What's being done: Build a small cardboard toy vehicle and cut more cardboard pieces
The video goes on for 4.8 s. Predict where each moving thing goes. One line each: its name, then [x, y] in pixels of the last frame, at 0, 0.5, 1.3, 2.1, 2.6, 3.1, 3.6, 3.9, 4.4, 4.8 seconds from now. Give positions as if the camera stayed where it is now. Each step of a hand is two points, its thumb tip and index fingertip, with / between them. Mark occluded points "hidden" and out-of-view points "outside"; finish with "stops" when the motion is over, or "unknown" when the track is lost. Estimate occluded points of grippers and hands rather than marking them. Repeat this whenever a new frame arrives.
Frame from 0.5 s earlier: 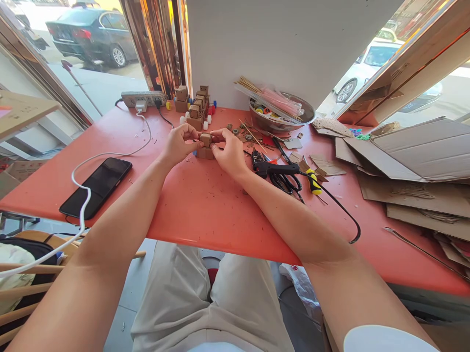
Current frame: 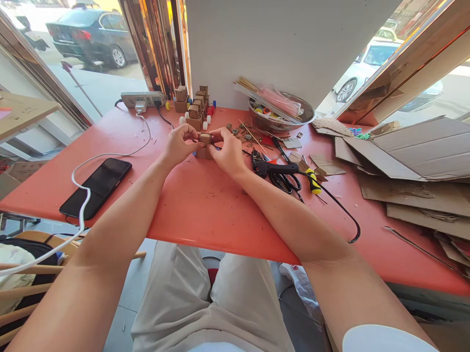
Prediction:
black hot glue gun: [264, 167] [264, 167] [264, 169] [244, 131] [235, 137] [234, 138] [234, 141] [234, 146] [235, 151] [236, 159]
left hand: [204, 147]/[190, 137] [203, 146]/[193, 132] [204, 147]/[194, 133] [205, 143]/[195, 129] [204, 142]/[196, 129] [205, 144]/[196, 130] [205, 144]/[197, 131] [206, 146]/[199, 133] [207, 148]/[201, 136] [207, 148]/[199, 138]
right hand: [204, 145]/[202, 137] [204, 144]/[202, 137] [276, 176]/[260, 164] [225, 139]/[242, 152] [218, 144]/[231, 159] [219, 148]/[234, 160] [218, 147]/[233, 160] [221, 153]/[228, 159] [225, 159]/[233, 158] [234, 166]/[234, 163]

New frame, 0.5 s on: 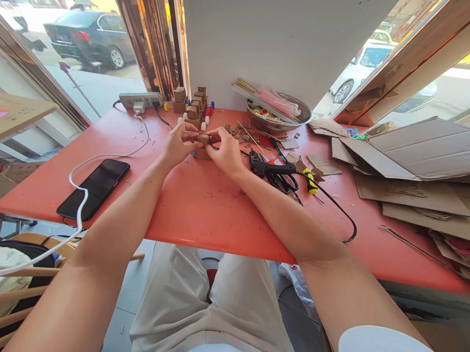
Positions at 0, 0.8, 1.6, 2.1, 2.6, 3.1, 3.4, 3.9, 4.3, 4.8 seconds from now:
black hot glue gun: [261, 167] [262, 169] [243, 132] [234, 138] [234, 139] [233, 141] [233, 146] [233, 152] [234, 159] [230, 166]
left hand: [201, 147]/[192, 133] [202, 147]/[192, 134] [203, 143]/[194, 130] [203, 143]/[194, 130] [203, 145]/[194, 131] [204, 145]/[196, 131] [205, 147]/[197, 133] [206, 148]/[200, 137] [206, 149]/[198, 139] [205, 149]/[198, 140]
right hand: [202, 145]/[201, 138] [274, 176]/[258, 164] [223, 139]/[240, 152] [216, 145]/[229, 159] [217, 148]/[232, 161] [217, 148]/[231, 161] [220, 154]/[227, 159] [223, 160]/[231, 158] [233, 167]/[233, 163] [235, 169]/[228, 168]

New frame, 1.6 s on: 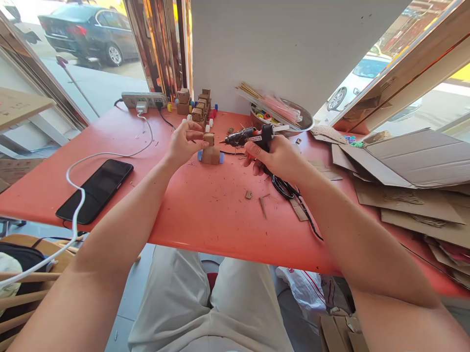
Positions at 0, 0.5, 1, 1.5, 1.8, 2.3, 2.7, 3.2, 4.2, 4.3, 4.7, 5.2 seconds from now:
small cardboard cube: [209, 140] [209, 141] [209, 143] [209, 144] [210, 144] [211, 145] [210, 146] [210, 146] [208, 145] [208, 145] [226, 152] [232, 156]
cardboard vehicle body with blue wheels: [211, 156] [211, 156] [211, 156] [211, 156] [211, 156] [211, 156] [211, 156] [211, 156] [214, 157] [214, 157] [233, 166] [240, 170]
black hot glue gun: [251, 137] [240, 142] [240, 144] [240, 146] [238, 150] [238, 155] [238, 163] [234, 170] [281, 148] [281, 149] [286, 132] [260, 139]
left hand: [207, 146]/[198, 132] [206, 145]/[198, 132] [207, 147]/[198, 133] [207, 148]/[200, 134] [208, 150]/[202, 136] [210, 151]/[204, 139] [209, 152]/[202, 142] [209, 151]/[202, 143] [207, 159]/[205, 136] [206, 161]/[205, 138] [222, 168]/[218, 147] [227, 173]/[226, 153]
right hand: [231, 143]/[245, 157] [221, 148]/[234, 163] [222, 152]/[237, 165] [222, 151]/[236, 165] [224, 157]/[231, 162] [227, 163]/[235, 162] [236, 170]/[236, 167] [239, 173]/[232, 171] [262, 161]/[285, 158] [262, 161]/[285, 158] [257, 141]/[267, 143] [235, 156]/[244, 151]

